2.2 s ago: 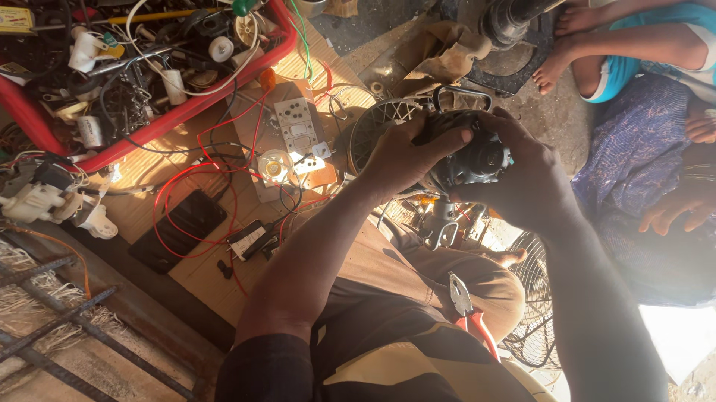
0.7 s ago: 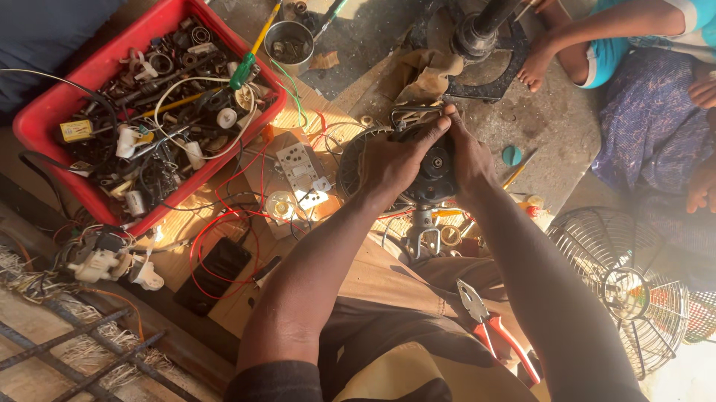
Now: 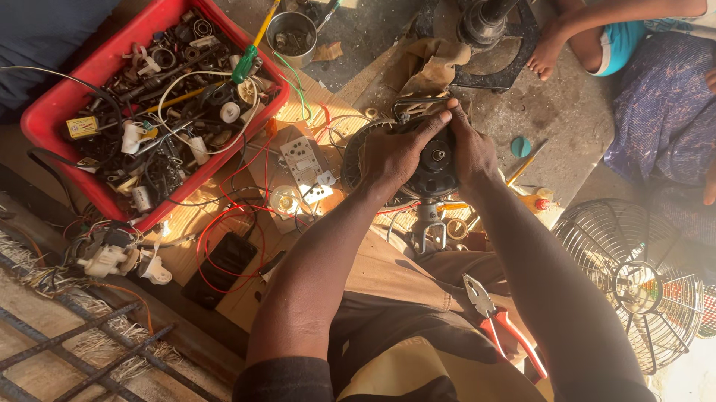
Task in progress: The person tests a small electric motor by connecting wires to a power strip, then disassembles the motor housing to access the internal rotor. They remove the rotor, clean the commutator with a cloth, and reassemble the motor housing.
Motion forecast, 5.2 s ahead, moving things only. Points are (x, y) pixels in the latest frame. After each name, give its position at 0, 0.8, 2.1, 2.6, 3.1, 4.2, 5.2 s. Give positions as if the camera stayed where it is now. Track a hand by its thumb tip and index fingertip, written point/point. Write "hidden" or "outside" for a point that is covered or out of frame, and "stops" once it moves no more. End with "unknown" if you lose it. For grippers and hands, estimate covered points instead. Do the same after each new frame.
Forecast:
black electric fan motor: (430, 159) (427, 163) (448, 156) (448, 155) (448, 154) (451, 152) (459, 146)
left hand: (445, 120)/(430, 125) (441, 122)/(422, 124) (465, 137)/(447, 141) (468, 140)/(432, 141) (468, 137)/(439, 132) (446, 107)/(427, 137) (449, 104)/(438, 145)
right hand: (454, 98)/(436, 126) (448, 99)/(432, 127) (494, 102)/(447, 113) (526, 157)/(510, 159) (517, 365)/(510, 352) (464, 193)/(475, 113) (450, 179)/(469, 107)

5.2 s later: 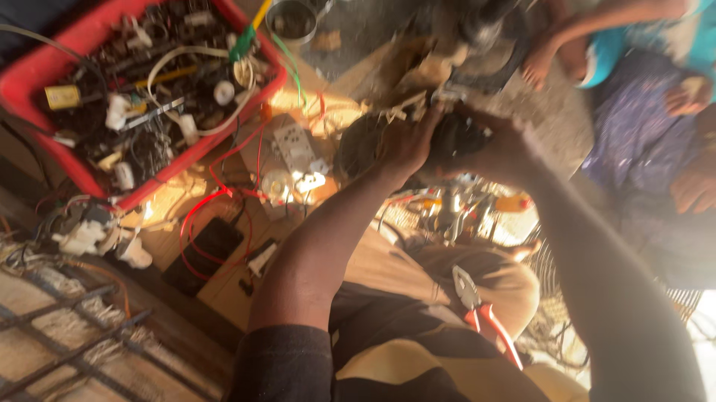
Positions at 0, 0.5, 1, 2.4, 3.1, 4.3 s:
black electric fan motor: (452, 141) (452, 147) (448, 148) (458, 152) (456, 151) (438, 134)
left hand: (446, 98)/(432, 139) (443, 104)/(429, 145) (438, 102)/(425, 144) (460, 118)/(449, 130) (449, 108)/(435, 143) (441, 117)/(416, 130)
right hand: (442, 172)/(463, 104) (439, 160)/(460, 112) (432, 154)/(463, 111) (461, 175)/(484, 119) (456, 171)/(479, 116) (529, 331)/(514, 317)

